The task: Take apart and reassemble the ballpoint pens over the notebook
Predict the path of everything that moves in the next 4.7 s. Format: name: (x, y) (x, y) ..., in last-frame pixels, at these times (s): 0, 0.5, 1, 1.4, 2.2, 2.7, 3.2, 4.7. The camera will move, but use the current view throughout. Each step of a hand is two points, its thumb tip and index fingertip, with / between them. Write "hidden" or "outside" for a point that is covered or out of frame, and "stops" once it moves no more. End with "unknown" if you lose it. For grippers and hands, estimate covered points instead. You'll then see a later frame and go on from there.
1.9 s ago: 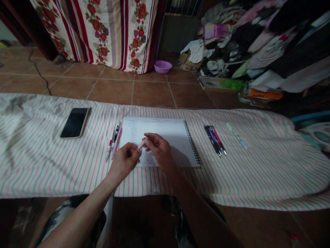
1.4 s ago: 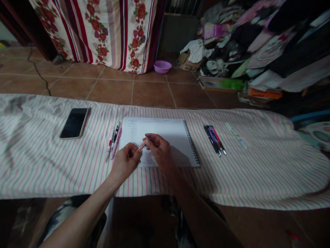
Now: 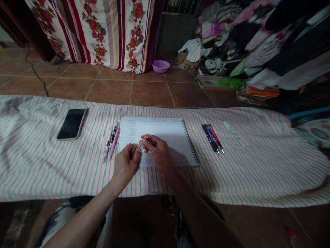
right hand: (143, 139)/(141, 138) (145, 138)/(140, 137) (145, 137)/(142, 138) (144, 139)/(141, 141) (143, 140)/(142, 138) (146, 137)/(145, 133) (142, 138)/(145, 141) (148, 134)/(146, 142)

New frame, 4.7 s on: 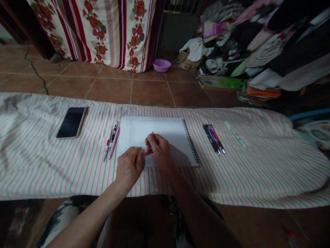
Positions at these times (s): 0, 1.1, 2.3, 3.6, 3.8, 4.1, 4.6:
black pen barrel: hidden (132, 153) (139, 155) (134, 158) stops
left hand: (142, 152)/(144, 156) (140, 148)/(140, 147) (147, 154)/(142, 148) (138, 143)/(143, 140) stops
right hand: (148, 133)/(146, 142) (149, 134)/(146, 140) (156, 132)/(152, 139) (147, 137)/(144, 138) stops

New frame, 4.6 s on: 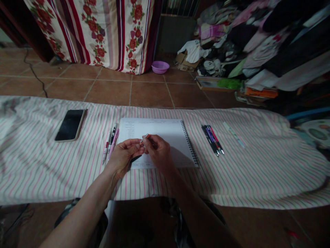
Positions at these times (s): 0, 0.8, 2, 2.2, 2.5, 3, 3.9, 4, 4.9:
rose-gold metal pen cap with clip: (145, 138) (137, 146) (146, 137) (148, 136) (147, 137) (146, 139) (147, 137) (147, 137) (145, 140)
right hand: (145, 139)/(142, 140) (140, 148)/(135, 142) (145, 137)/(145, 138) (147, 135)/(146, 135) (146, 136)/(146, 134) (146, 136)/(145, 134) (151, 134)/(148, 133) (151, 134)/(148, 133) (149, 135)/(147, 135)

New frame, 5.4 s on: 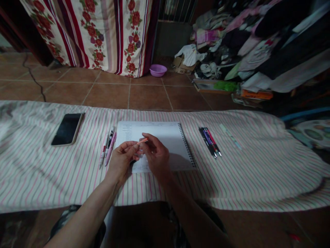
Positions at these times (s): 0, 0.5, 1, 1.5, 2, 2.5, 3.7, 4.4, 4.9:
black pen barrel: (131, 163) (131, 163) (131, 163) (131, 163) (131, 163) (131, 163) hidden (123, 169) (127, 157)
rose-gold metal pen cap with clip: (142, 141) (140, 144) (139, 147) (148, 139) (153, 139) (157, 142) (141, 150) (114, 145) (113, 147)
left hand: (141, 146)/(139, 144) (136, 146)/(139, 143) (138, 149)/(139, 144) (138, 147)/(142, 143) (144, 151)/(146, 144) (144, 161)/(142, 152) (141, 152)/(145, 147) (116, 149)/(116, 144) (114, 150)/(114, 146)
right hand: (142, 144)/(143, 135) (139, 147)/(139, 144) (139, 149)/(134, 145) (148, 140)/(148, 137) (154, 137)/(155, 138) (155, 138)/(156, 138) (144, 145)/(141, 147) (131, 168)/(125, 161) (133, 159)/(132, 158)

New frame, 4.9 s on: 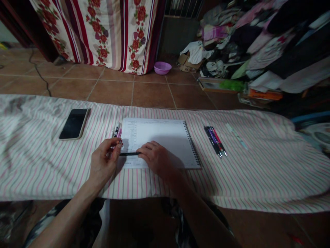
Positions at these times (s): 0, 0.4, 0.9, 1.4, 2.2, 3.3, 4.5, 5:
black pen barrel: (131, 154) (141, 141) (146, 135) (153, 130) (157, 127) (166, 126) (162, 126) (163, 126)
rose-gold metal pen cap with clip: (119, 142) (124, 143) (135, 149) (143, 149) (143, 149) (142, 146) (136, 151) (137, 151)
left hand: (121, 145)/(120, 141) (125, 146)/(125, 141) (140, 151)/(140, 148) (145, 152)/(144, 148) (145, 150)/(145, 147) (142, 147)/(140, 144) (140, 151)/(138, 148) unknown
right hand: (138, 155)/(137, 154) (144, 144)/(143, 146) (147, 137)/(148, 135) (151, 134)/(151, 133) (151, 134)/(151, 133) (158, 133)/(159, 130) (156, 134)/(156, 131) (156, 134)/(156, 132)

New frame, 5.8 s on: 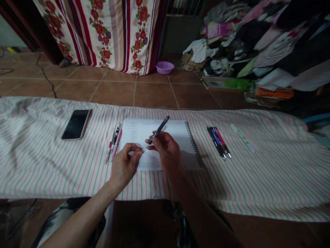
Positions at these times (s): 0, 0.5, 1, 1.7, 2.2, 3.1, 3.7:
black pen barrel: (160, 128) (158, 130) (157, 131) (154, 132) (154, 134) (155, 136) (153, 137)
right hand: (153, 137)/(154, 133) (150, 139)/(151, 136) (149, 140)/(150, 136) (146, 142)/(148, 139) (145, 143)/(147, 140) (143, 146)/(145, 143) (141, 147)/(141, 144)

